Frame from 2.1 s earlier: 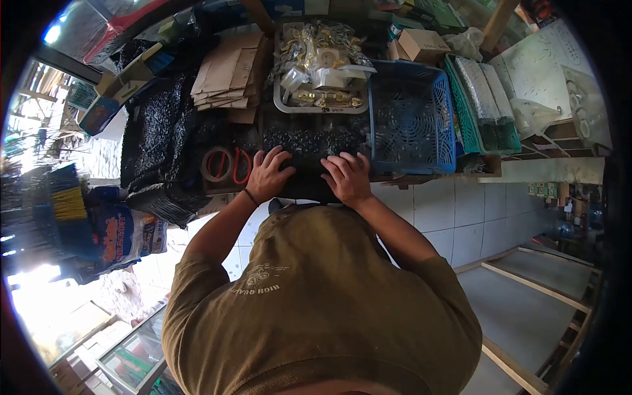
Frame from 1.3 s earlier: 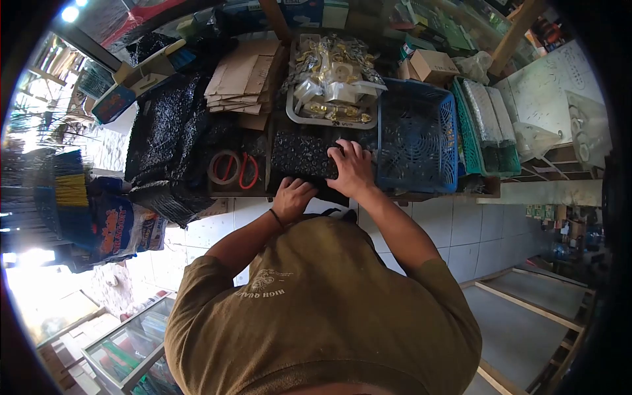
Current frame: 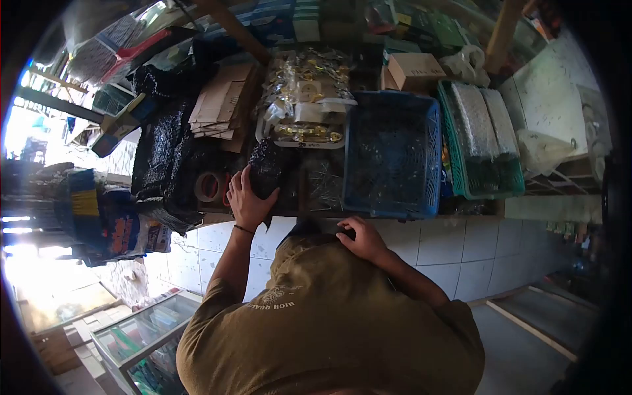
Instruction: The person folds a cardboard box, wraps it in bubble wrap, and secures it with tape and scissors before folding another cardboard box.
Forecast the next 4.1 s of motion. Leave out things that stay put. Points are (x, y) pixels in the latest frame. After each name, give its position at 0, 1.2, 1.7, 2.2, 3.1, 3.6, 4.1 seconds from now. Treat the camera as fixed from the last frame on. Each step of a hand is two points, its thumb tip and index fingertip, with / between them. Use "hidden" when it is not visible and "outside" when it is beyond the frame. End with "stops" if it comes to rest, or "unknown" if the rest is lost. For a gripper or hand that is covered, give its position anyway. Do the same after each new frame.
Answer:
black bubble-wrapped box: (265, 173) (249, 165) (243, 170) stops
roll of clear tape: (209, 187) (209, 187) (209, 185) (206, 195) (220, 200) (217, 216) (209, 238)
left hand: (275, 191)/(249, 165) (261, 170)/(235, 157) (212, 202)/(205, 193) (200, 212)/(197, 207) (206, 224)/(194, 204) (202, 213)/(200, 209) (189, 219)/(189, 220)
right hand: (339, 236)/(340, 226) (275, 209)/(281, 202) (240, 193)/(244, 189) (216, 197)/(220, 194) (212, 204)/(215, 202) (207, 222)/(215, 219) (206, 252)/(213, 243)

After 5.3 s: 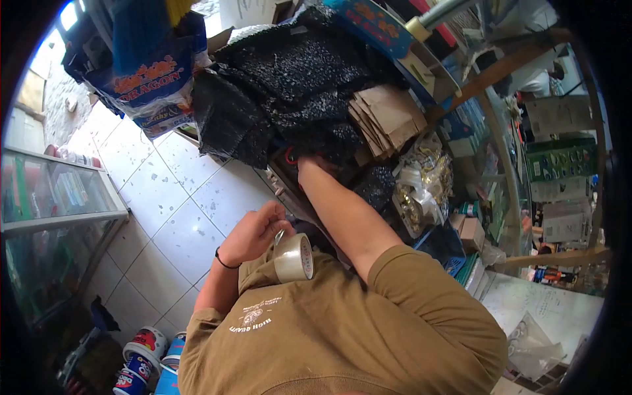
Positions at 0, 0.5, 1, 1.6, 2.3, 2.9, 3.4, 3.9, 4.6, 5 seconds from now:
roll of clear tape: (293, 258) (309, 252) (322, 256) (361, 265) (408, 273) (402, 275) (404, 279) (404, 281) (406, 284) (408, 284)
orange-handled scissors: hidden (299, 165) (332, 186) (425, 264) (445, 290) (427, 295) (442, 299) (441, 292) (446, 289) (444, 287)
left hand: (284, 221)/(281, 222) (313, 219)/(310, 218) (322, 223)/(321, 218) (371, 227)/(369, 226) (430, 248)/(429, 244) (422, 248)/(418, 245) (424, 253)/(421, 249) (425, 254)/(422, 251) (426, 258)/(425, 255) (426, 258)/(426, 255)

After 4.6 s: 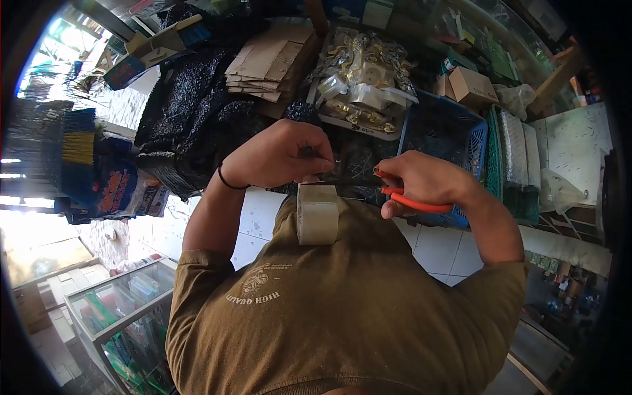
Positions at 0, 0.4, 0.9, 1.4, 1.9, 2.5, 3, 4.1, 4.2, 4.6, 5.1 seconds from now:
roll of clear tape: (318, 214) (319, 214) (318, 215) (311, 224) (284, 237) (200, 259) (177, 277) (245, 175) (246, 167) (237, 168) (236, 167)
orange-handled scissors: (390, 191) (389, 188) (387, 190) (379, 195) (360, 187) (247, 202) (237, 172) stops
left hand: (327, 166)/(326, 163) (327, 167)/(328, 163) (328, 168)/(326, 164) (319, 172)/(319, 170) (278, 177)/(280, 178) (168, 219)/(176, 221) (143, 244)/(152, 243) (156, 210)/(167, 210) (160, 217)/(170, 217) (170, 226)/(179, 226) (220, 199)/(227, 194)
right hand: (378, 221)/(396, 183) (379, 221)/(400, 184) (375, 215)/(398, 184) (367, 221)/(386, 191) (340, 213)/(370, 187) (233, 204)/(241, 211) (232, 163)/(243, 161) (229, 200)/(233, 194) (232, 191)/(235, 187) (224, 191)/(226, 182) (227, 201)/(231, 195)

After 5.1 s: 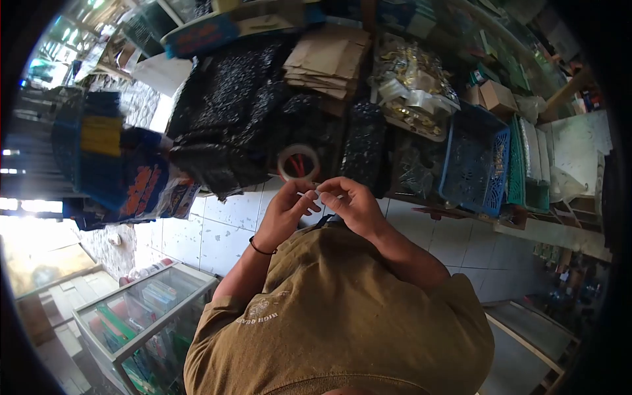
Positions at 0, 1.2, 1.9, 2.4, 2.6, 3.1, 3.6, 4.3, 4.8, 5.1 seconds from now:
black bubble-wrapped box: (363, 145) (359, 142) (349, 138) (349, 138) (350, 138) (359, 173) (378, 183) (381, 188) stops
left hand: (311, 193)/(313, 189) (387, 171)/(383, 162) (383, 172)/(376, 164) (378, 167)/(374, 165) (372, 165)/(368, 164) (353, 161)/(351, 157) (383, 167)/(388, 158) (390, 172)/(386, 168) stops
right hand: (324, 196)/(322, 190) (427, 151)/(418, 153) (413, 146)/(393, 151) (401, 154)/(396, 157) (412, 149)/(402, 150) (410, 149)/(406, 145) (414, 160)/(417, 154) (413, 173)/(413, 163) (412, 178)/(413, 170) (414, 181)/(416, 171)

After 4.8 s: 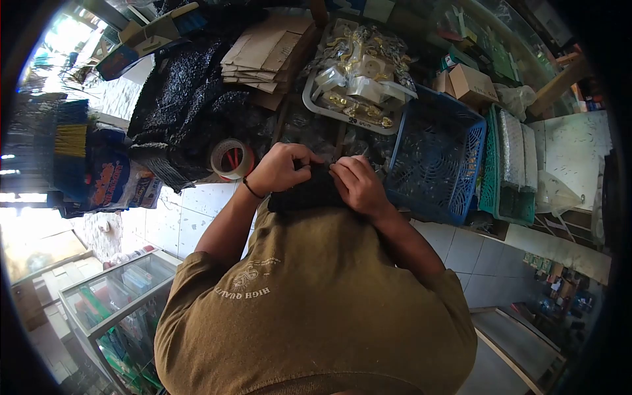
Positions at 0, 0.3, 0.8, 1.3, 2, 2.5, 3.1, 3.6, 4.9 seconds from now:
black bubble-wrapped box: (312, 188) (313, 189) (316, 192) (317, 197) (299, 198) (274, 219) (256, 237) (243, 228) (492, 228)
left hand: (306, 171)/(299, 168) (308, 172)/(301, 168) (311, 173)/(306, 170) (315, 179)/(319, 172) (299, 179)/(301, 175) (269, 206)/(269, 199) (246, 224)/(252, 216) (228, 213)/(232, 207) (468, 269)/(496, 190)
right hand: (333, 176)/(333, 167) (336, 180)/(336, 168) (337, 195)/(339, 175) (336, 206)/(342, 188) (317, 203)/(327, 179) (289, 216)/(300, 199) (262, 249)/(267, 233) (248, 228)/(255, 211) (487, 253)/(528, 216)

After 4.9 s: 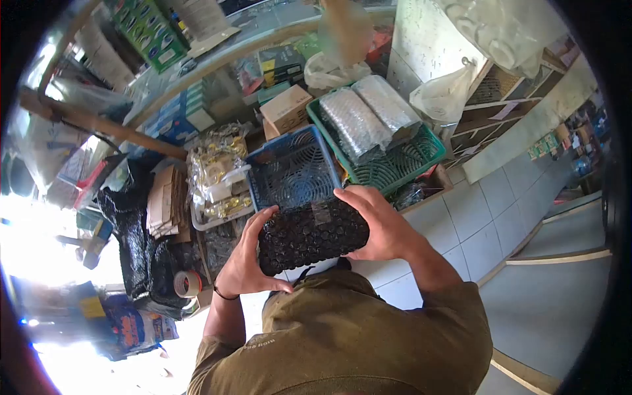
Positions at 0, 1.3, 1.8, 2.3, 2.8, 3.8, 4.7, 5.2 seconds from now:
black bubble-wrapped box: (313, 235) (399, 148) (399, 146) (399, 149) (393, 156) stops
left hand: (292, 290)/(270, 211) (386, 181)/(364, 137) (384, 182)/(369, 139) (382, 182)/(368, 139) (287, 237)/(287, 232) (183, 278)/(188, 279) (163, 288)/(165, 288) (158, 282)/(160, 283)
right hand: (349, 252)/(339, 190) (421, 163)/(420, 118) (403, 164)/(405, 134) (405, 160)/(410, 139) (394, 201)/(397, 189) (192, 274)/(201, 277) (160, 243)/(161, 237) (164, 228)/(156, 211)

